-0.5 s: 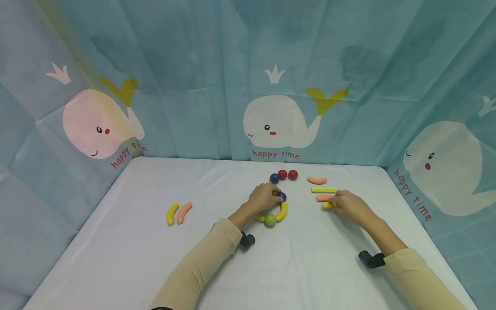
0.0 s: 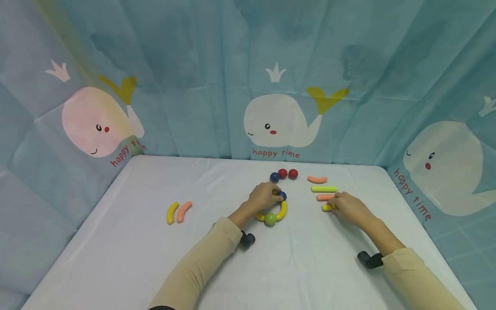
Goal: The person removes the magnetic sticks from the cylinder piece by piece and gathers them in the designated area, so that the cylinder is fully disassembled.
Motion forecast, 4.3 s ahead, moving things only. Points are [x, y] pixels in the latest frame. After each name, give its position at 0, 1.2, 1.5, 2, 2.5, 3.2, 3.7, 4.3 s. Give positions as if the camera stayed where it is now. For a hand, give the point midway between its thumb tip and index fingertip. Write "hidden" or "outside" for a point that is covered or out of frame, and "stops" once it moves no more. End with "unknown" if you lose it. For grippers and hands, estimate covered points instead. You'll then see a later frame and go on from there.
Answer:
left hand: [278, 196] [259, 189] [253, 195] [253, 196] stops
right hand: [327, 211] [309, 197] [286, 190] [259, 190] [255, 194] [257, 190] [262, 189] [274, 198]

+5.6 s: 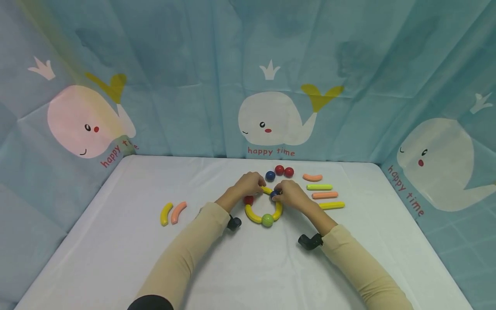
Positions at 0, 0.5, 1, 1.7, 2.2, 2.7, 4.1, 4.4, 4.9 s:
curved yellow magnetic stick: [265, 189] [265, 189] [262, 183] [220, 194] [198, 205] [194, 209] [191, 212] stops
left hand: [259, 190] [259, 190] [256, 185] [215, 195] [191, 207] [186, 213] [206, 201] [225, 204] [242, 201]

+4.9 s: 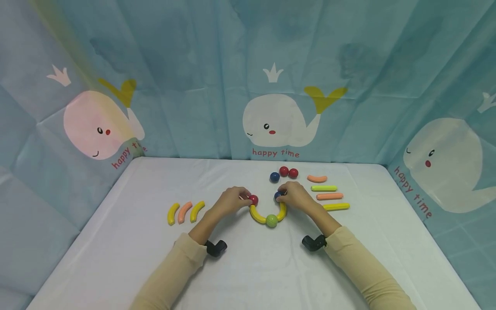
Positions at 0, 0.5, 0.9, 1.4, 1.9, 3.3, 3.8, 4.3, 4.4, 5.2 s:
curved yellow magnetic stick: [283, 212] [283, 212] [283, 212] [283, 212] [283, 212] [275, 203] stops
curved yellow magnetic stick: [257, 216] [257, 216] [257, 216] [257, 216] [257, 216] [284, 231] stops
blue magnetic ball: [279, 196] [279, 196] [279, 196] [280, 196] [280, 196] [264, 202] [264, 201] [264, 200] [263, 200] [259, 179]
green magnetic ball: [271, 220] [271, 220] [271, 220] [271, 220] [271, 221] [289, 216] stops
red magnetic ball: [253, 200] [253, 200] [254, 200] [253, 200] [254, 199] [267, 233] stops
left hand: [246, 201] [245, 204] [248, 201] [246, 204] [251, 200] [262, 220] [262, 202] [262, 202] [262, 201] [256, 178]

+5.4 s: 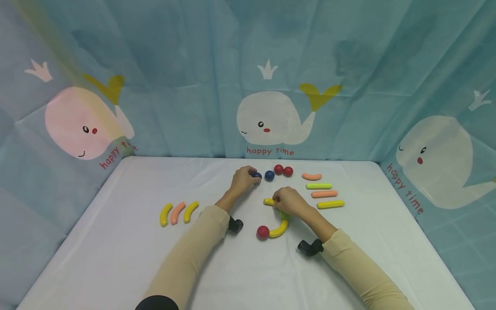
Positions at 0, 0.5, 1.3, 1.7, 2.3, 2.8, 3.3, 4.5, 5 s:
curved yellow magnetic stick: [272, 202] [272, 202] [272, 202] [275, 203] [276, 205] [272, 203] [272, 206] [227, 199] [207, 205]
left hand: [253, 176] [254, 174] [258, 186] [268, 205] [272, 206] [268, 207] [267, 209] [223, 202] [202, 207]
right hand: [268, 205] [268, 205] [277, 213] [278, 216] stops

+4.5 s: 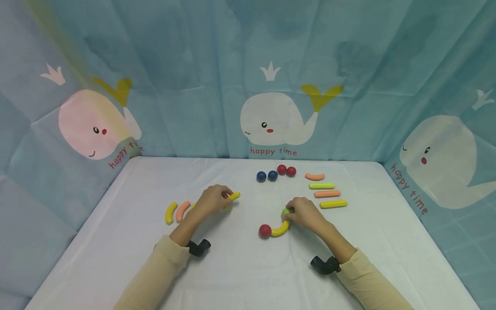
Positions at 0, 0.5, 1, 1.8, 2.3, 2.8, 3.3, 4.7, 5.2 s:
curved yellow magnetic stick: [230, 198] [211, 203] [208, 206] stops
left hand: [227, 200] [206, 206] [200, 210] [202, 205] [232, 213] [255, 228] [263, 233] [261, 229] [261, 229]

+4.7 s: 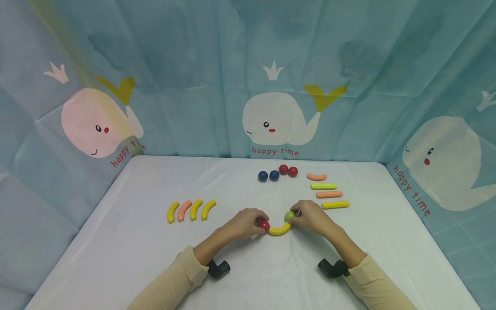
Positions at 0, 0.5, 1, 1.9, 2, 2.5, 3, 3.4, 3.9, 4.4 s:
green magnetic ball: [290, 217] [290, 217] [290, 216] [291, 215] [291, 215] [286, 215] [287, 215] [293, 208] [294, 204] [282, 184]
right hand: [285, 219] [285, 218] [271, 230] [271, 235] [271, 235] [281, 219] [280, 218] [286, 211] [286, 207] [273, 187]

